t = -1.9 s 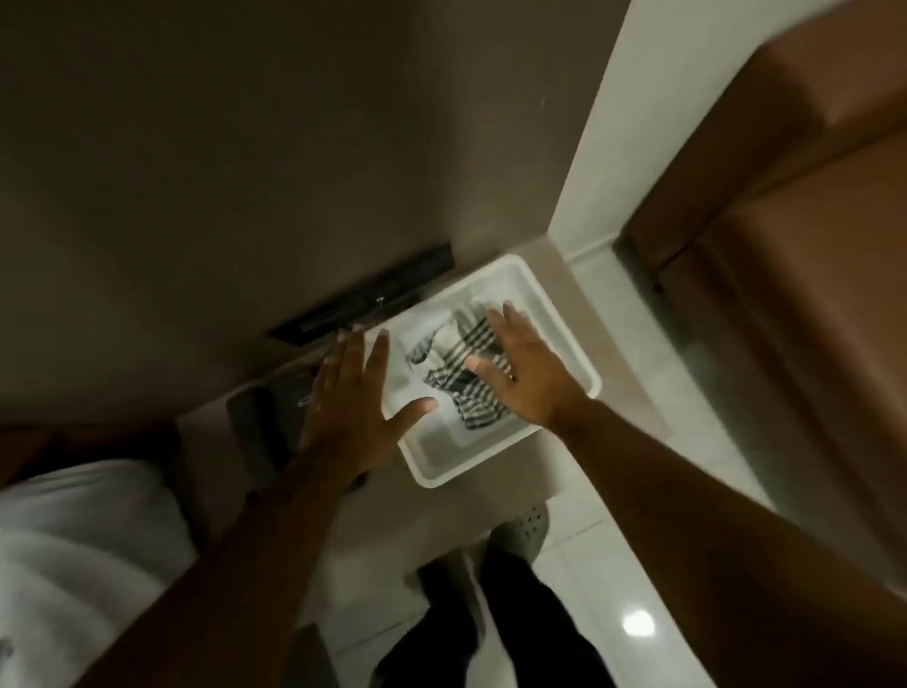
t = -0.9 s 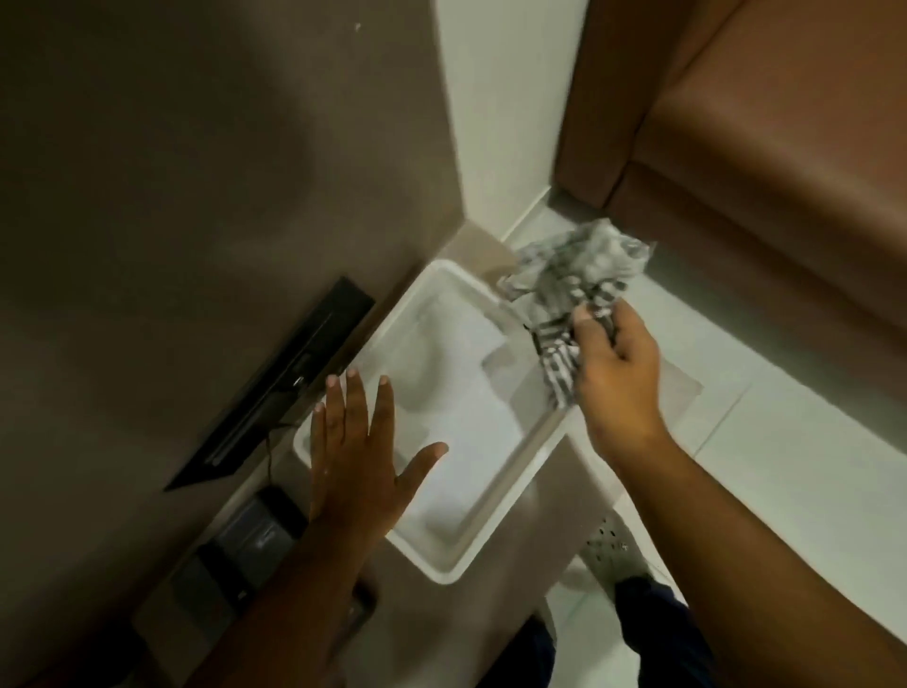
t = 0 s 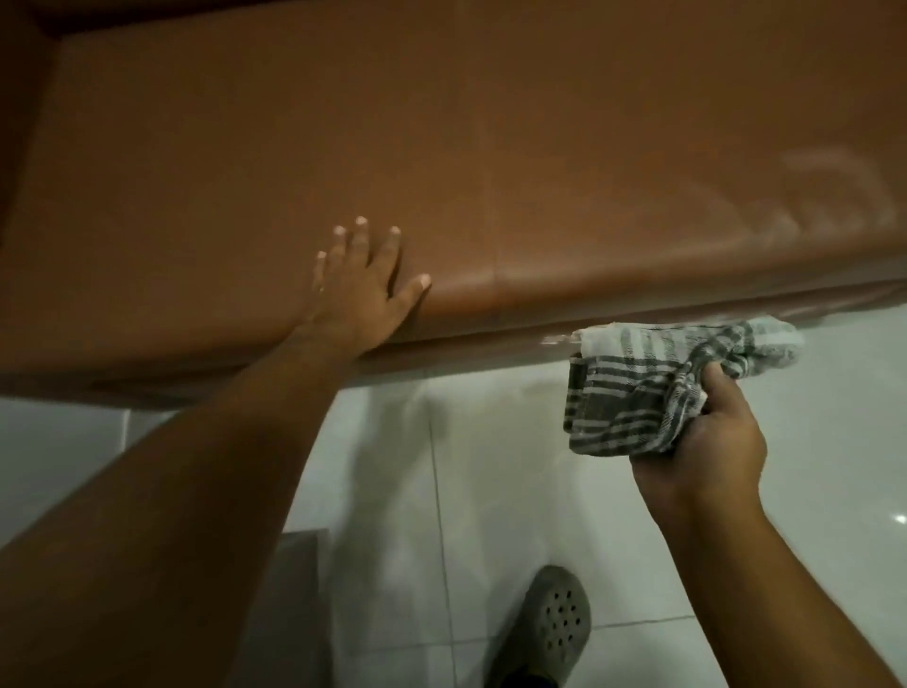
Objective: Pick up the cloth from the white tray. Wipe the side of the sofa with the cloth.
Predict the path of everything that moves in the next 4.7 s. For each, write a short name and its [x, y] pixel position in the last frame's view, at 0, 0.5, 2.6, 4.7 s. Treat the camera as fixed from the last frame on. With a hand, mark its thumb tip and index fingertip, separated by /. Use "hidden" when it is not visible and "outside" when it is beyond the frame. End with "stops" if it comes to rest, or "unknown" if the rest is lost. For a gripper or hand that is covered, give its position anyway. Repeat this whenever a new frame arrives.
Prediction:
black and white checkered cloth: [663, 380] [872, 447] [897, 314] [861, 314]
left hand: [421, 275]/[387, 226] [656, 256]/[612, 196] outside [887, 287]/outside
right hand: [697, 369]/[667, 347] outside/[906, 415] [900, 306]/outside [871, 287]/[846, 284]

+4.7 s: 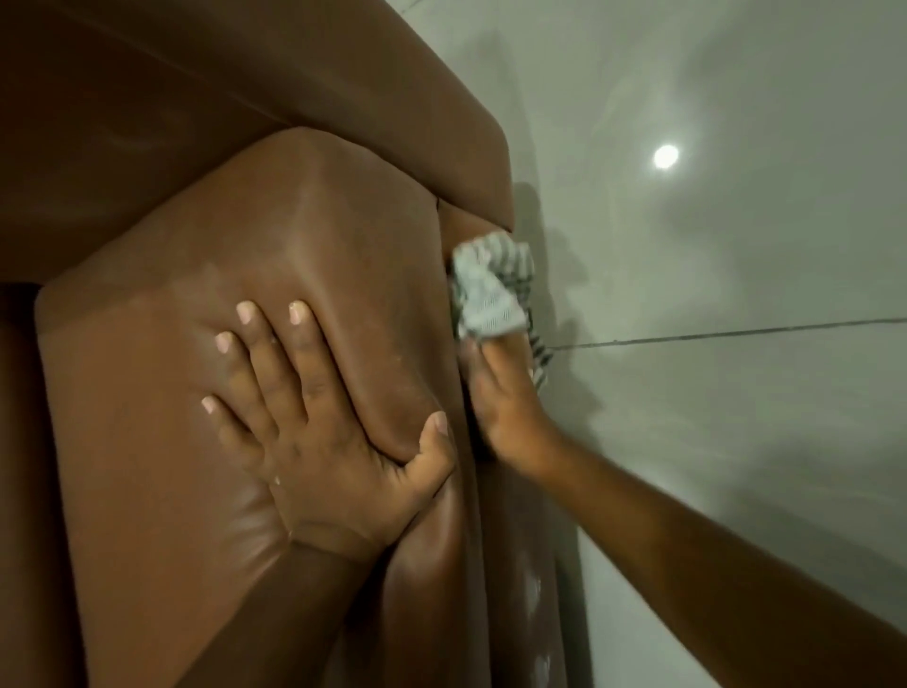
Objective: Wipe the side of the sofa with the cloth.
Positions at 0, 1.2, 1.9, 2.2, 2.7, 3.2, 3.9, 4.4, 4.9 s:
black and white checkered cloth: [495, 301] [502, 428] [528, 476] [507, 525] [491, 307] [497, 346] outside [551, 555] outside
left hand: [435, 394]/[278, 303] [398, 660]/[260, 546] [402, 675]/[266, 555] [392, 616]/[272, 496] [402, 660]/[285, 549] [404, 660]/[278, 545] outside outside outside
right hand: [445, 327]/[451, 292] [463, 461]/[470, 395] [496, 496]/[499, 439] [490, 585]/[488, 513] [459, 346]/[466, 310] [460, 385]/[460, 353] outside/[500, 677] [536, 579]/[540, 526] outside

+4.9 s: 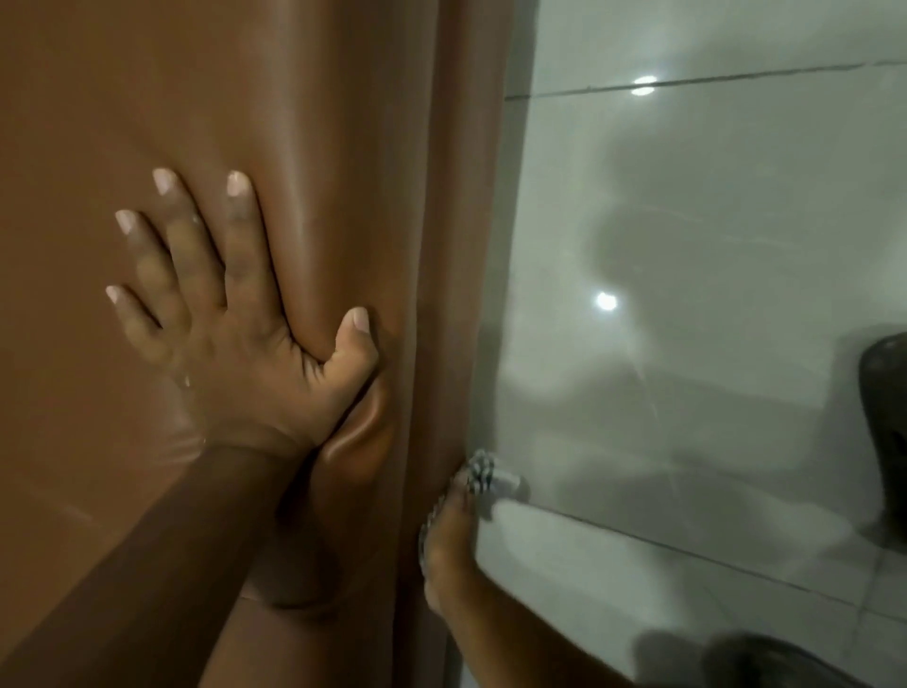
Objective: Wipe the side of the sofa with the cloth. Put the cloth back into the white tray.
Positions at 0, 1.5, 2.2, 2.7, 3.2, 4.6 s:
black and white checkered cloth: [478, 485] [456, 310] [478, 216] [473, 161] outside hidden
left hand: [361, 288]/[216, 178] [363, 304]/[230, 179] [396, 48]/outside [399, 61]/outside [404, 68]/outside unknown
right hand: [454, 479]/[451, 472] [408, 343]/[423, 287] [439, 227]/[441, 227] [418, 183]/[425, 180] outside unknown

